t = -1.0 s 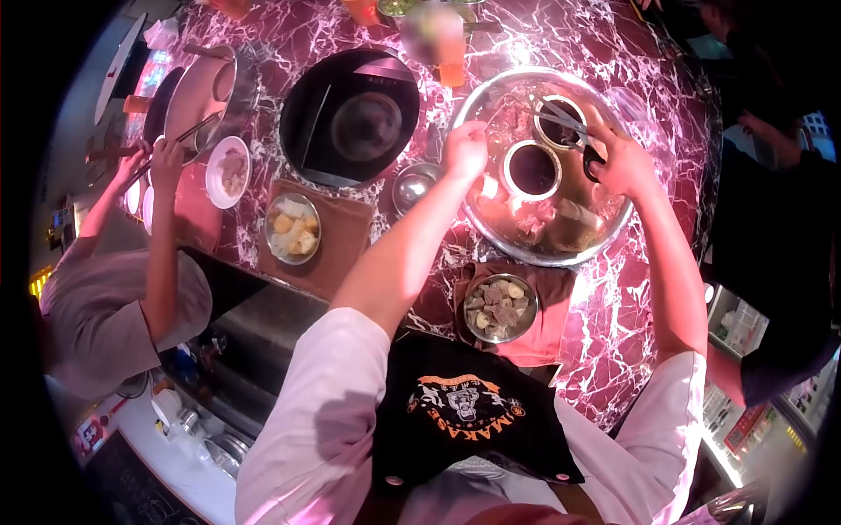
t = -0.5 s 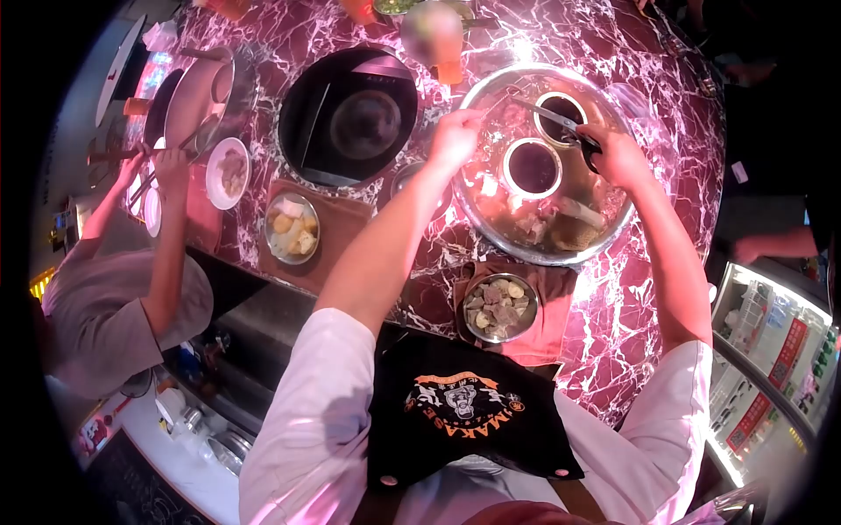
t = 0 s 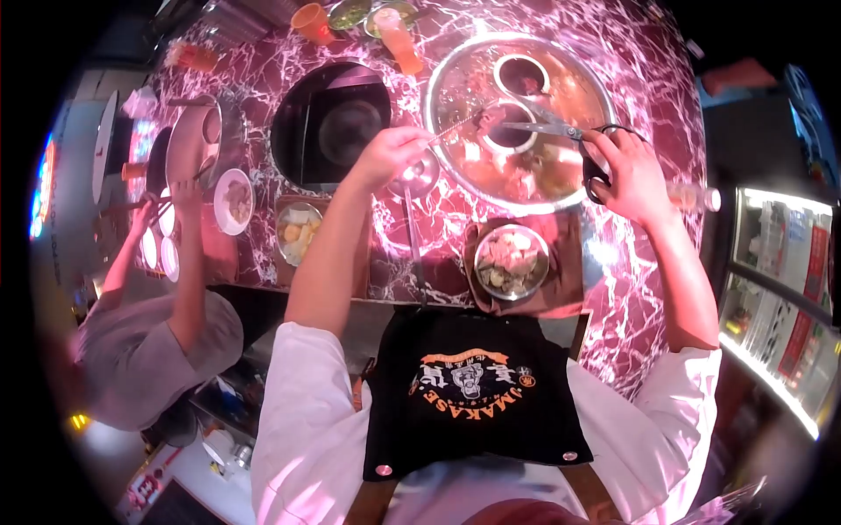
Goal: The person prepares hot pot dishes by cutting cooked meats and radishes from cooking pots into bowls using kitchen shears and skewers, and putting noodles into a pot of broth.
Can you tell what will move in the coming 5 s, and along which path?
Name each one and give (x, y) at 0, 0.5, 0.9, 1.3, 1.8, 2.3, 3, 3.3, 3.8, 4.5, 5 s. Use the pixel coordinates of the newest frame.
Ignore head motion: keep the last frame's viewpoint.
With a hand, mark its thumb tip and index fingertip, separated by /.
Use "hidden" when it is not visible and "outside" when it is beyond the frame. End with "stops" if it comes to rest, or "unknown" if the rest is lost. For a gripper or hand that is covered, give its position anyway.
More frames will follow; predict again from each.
black-handled kitchen shears: (573, 133) (563, 295) (557, 305) (553, 296) (566, 298) (561, 297) (562, 295) (560, 295) (575, 287) (534, 72) (521, 70)
thin metal skewer: (453, 127) (495, 252) (495, 249) (500, 253) (506, 258) (504, 257) (490, 250) (502, 253) (426, 157) (448, 81) (453, 77)
piece of cooked meat: (493, 117) (521, 260) (517, 254) (522, 254) (530, 259) (521, 261) (513, 267) (512, 263) (513, 255) hidden hidden
left hand: (425, 140)/(436, 139) (468, 255)/(478, 254) (477, 258)/(482, 257) (481, 266)/(488, 264) (482, 267)/(486, 266) (484, 261)/(490, 262) (469, 255)/(470, 250) (479, 262)/(482, 258) (411, 171)/(413, 166) (435, 96)/(436, 94) (436, 93)/(438, 89)
right hand: (600, 177)/(592, 134) (576, 328)/(570, 297) (569, 339)/(569, 311) (564, 327)/(563, 298) (574, 329)/(578, 302) (567, 333)/(573, 299) (573, 329)/(572, 305) (579, 329)/(572, 303) (600, 325)/(593, 293) (560, 98)/(545, 65) (547, 92)/(529, 71)

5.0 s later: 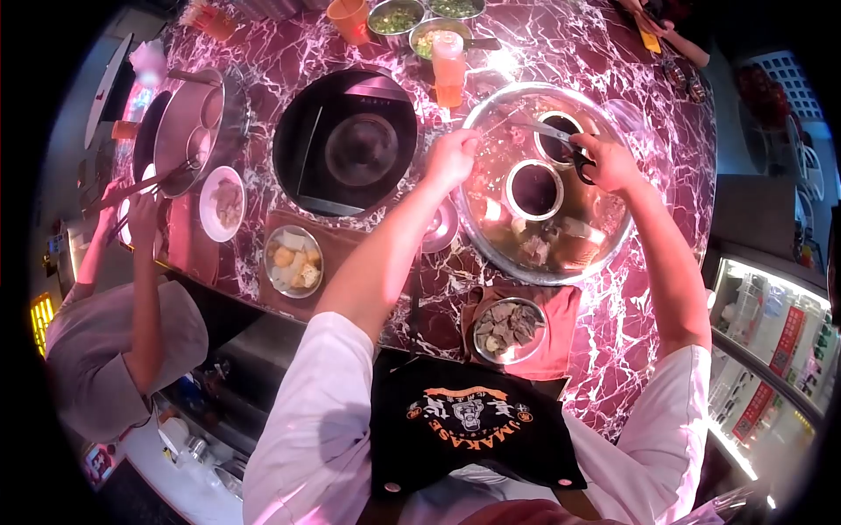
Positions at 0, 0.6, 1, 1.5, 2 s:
black-handled kitchen shears: (568, 138) (563, 161) (577, 346) (537, 396) (541, 398)
thin metal skewer: (494, 126) (489, 133) (503, 287) (485, 336) (485, 333)
piece of cooked meat: hidden hidden (539, 283) (512, 331) (507, 325)
left hand: (473, 140)/(474, 135) (471, 146)/(476, 142) (474, 295)/(484, 288) (463, 343)/(473, 339) (462, 346)/(469, 338)
right hand: (588, 170)/(576, 141) (580, 192)/(570, 162) (578, 385)/(587, 353) (538, 427)/(546, 404) (543, 426)/(550, 403)

